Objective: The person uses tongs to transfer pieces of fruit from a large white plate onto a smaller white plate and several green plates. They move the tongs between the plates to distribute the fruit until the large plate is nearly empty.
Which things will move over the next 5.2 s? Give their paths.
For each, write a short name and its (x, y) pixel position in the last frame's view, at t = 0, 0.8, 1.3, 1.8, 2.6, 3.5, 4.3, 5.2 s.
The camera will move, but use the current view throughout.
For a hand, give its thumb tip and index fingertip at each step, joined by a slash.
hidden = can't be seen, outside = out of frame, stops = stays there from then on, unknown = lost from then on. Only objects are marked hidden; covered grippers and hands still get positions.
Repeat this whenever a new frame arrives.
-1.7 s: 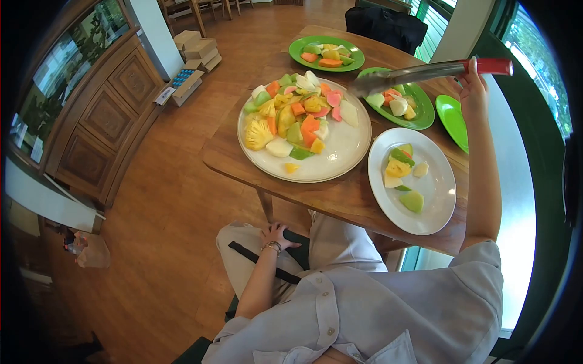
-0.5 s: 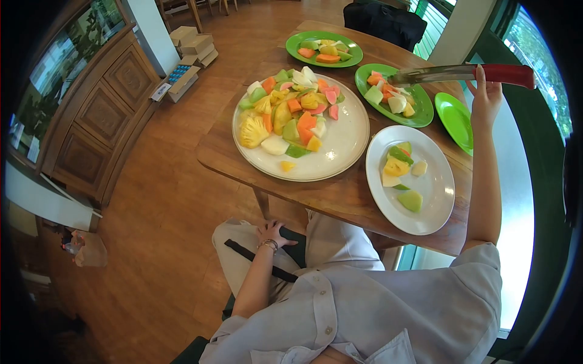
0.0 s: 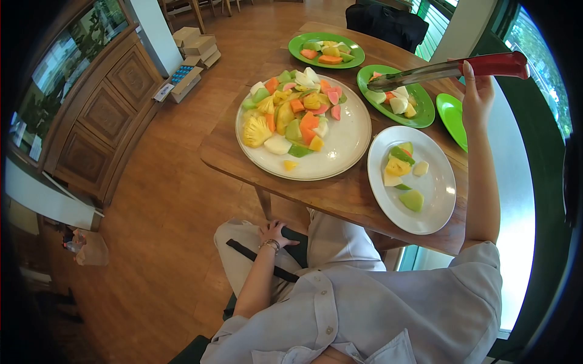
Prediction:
metal tongs with red handle: (448, 70) (410, 49) (411, 67) (396, 57) (398, 68) (399, 71) (412, 77) (508, 131)
yellow fruit chunk and pink guava slice: (322, 99) (322, 99) (322, 99) (322, 99) (322, 99) (323, 105) (337, 91) (452, 123)
right hand: (465, 62)/(464, 59) (437, 30)/(425, 28) (447, 37)/(434, 42) (432, 22)/(423, 34) (431, 37)/(425, 50) (424, 46)/(425, 57) (447, 59)/(445, 66) (525, 127)/(525, 136)

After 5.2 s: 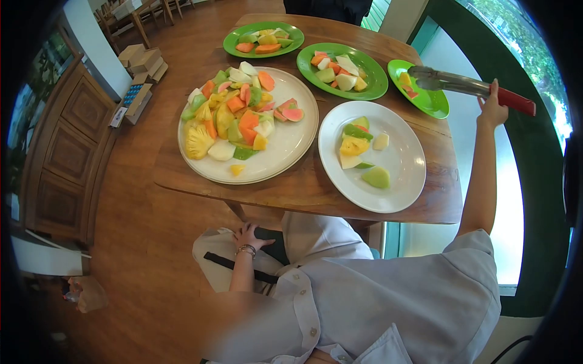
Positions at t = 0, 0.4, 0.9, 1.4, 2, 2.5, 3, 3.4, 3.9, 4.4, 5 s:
metal tongs with red handle: (472, 86) (428, 57) (372, 46) (366, 55) (364, 55) (425, 45) (457, 65) (434, 48) (362, 44) (346, 39) (431, 29)
small guava piece: (289, 105) (289, 105) (289, 105) (293, 103) (287, 99) (352, 50) (406, 75) hidden hidden hidden hidden
green and pink guava piece: (280, 115) (280, 115) (280, 115) (280, 115) (280, 115) (280, 115) (280, 115) (280, 115) (280, 115) (286, 111) (361, 61)
right hand: (491, 79)/(492, 89) (484, 56)/(475, 41) (403, 24)/(388, 21) (402, 29)/(394, 30) (396, 32)/(392, 33) (451, 35)/(452, 38) (467, 50)/(474, 56) (472, 44)/(470, 40) (395, 12)/(377, 6) (376, 6)/(363, 3) (458, 15)/(455, 12)

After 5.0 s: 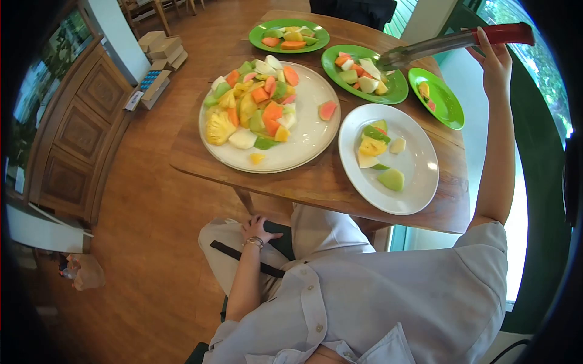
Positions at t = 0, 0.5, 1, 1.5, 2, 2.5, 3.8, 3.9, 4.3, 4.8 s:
metal tongs with red handle: (454, 41) (435, 34) (397, 46) (411, 56) (452, 79) (373, 34) (335, 10) (348, 14) (353, 39) (358, 43)
green and pink guava piece: (387, 66) (359, 57) hidden hidden hidden hidden hidden hidden hidden hidden
pink guava wedge with green skin: (327, 111) (327, 111) (327, 111) (344, 116) (362, 150) stops
right hand: (480, 30)/(477, 27) (458, 25)/(458, 24) (427, 23)/(413, 16) (448, 22)/(435, 18) (509, 53)/(485, 35) (414, 46)/outside outside outside outside/(387, 14) (386, 15)/(389, 24)

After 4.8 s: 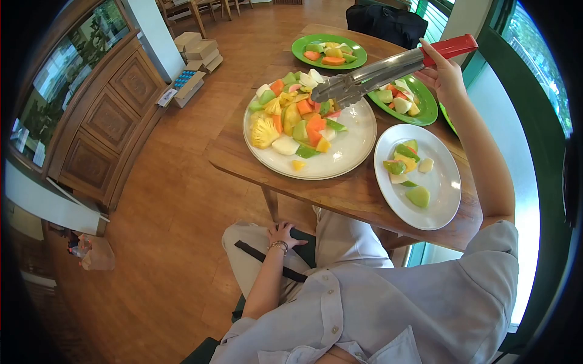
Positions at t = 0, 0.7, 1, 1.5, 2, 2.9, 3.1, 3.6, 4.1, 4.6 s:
metal tongs with red handle: (396, 66) (413, 75) (469, 87) (507, 122) (529, 100) (533, 109) (536, 110) (473, 83) (389, 40) (353, 25)
green fruit chunk: (326, 106) (345, 101) (406, 82) (467, 113) hidden hidden hidden hidden hidden hidden
left hand: (306, 243)/(293, 224) (306, 242)/(293, 224) (306, 241)/(293, 224) (306, 243)/(293, 225) (305, 244)/(292, 225) (292, 244)/(288, 224) (295, 239)/(291, 220) (302, 245)/(294, 224) (301, 252)/(298, 224) (309, 259)/(303, 226)
right hand: (422, 42)/(424, 50) (443, 56)/(447, 61) (497, 82)/(499, 89) (521, 111)/(525, 119) (538, 95)/(545, 101) (545, 107)/(539, 99) (548, 109)/(540, 100) (519, 96)/(516, 83) (417, 8)/(422, 15) outside

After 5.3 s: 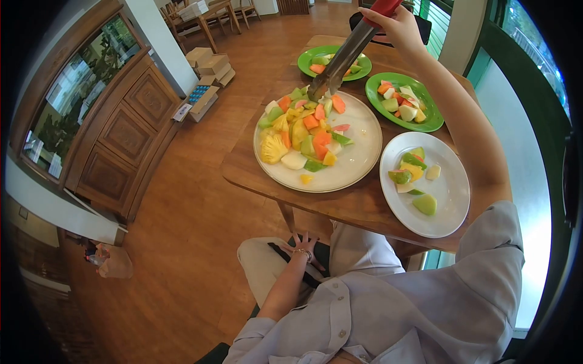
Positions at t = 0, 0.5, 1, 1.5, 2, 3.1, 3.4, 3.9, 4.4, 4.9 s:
metal tongs with red handle: (355, 44) (364, 38) (376, 39) (399, 22) (362, 21) (343, 37) (350, 52) (371, 67) (402, 61) (471, 73)
white fruit chunks: (321, 93) (327, 85) (332, 83) (354, 55) (328, 63) (330, 71) stops
pale green fruit piece: hidden hidden hidden hidden hidden hidden hidden (319, 97) (345, 74) (431, 61)
right hand: (363, 11)/(374, 10) (375, 8)/(385, 7) (392, 9)/(402, 8) (408, 3)/(419, 6) (359, 2)/(381, 7) (351, 8)/(358, 11) (366, 23)/(369, 29) (391, 39)/(394, 47) (438, 46)/(438, 48) (506, 86)/(501, 84)

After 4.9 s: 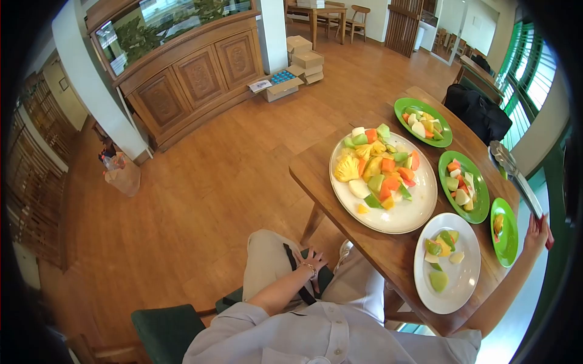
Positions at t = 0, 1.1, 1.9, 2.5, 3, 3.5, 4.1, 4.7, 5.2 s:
metal tongs with red handle: (525, 189) (541, 233) (464, 105) (411, 88) (411, 117) (436, 101) (427, 102) (431, 101) (488, 113)
pale green fruit piece: (499, 162) (503, 215) hidden hidden hidden hidden hidden hidden hidden
small green fruit wedge: hidden hidden hidden hidden hidden (374, 135) (370, 138) (378, 134) (433, 119)
right hand: (545, 214)/(542, 210) (554, 226)/(555, 236) (478, 96)/(483, 95) (415, 77)/(422, 71) (407, 121)/(408, 108) (438, 98)/(448, 84) (431, 87)/(440, 82) (435, 85)/(444, 83) (496, 101)/(502, 104)

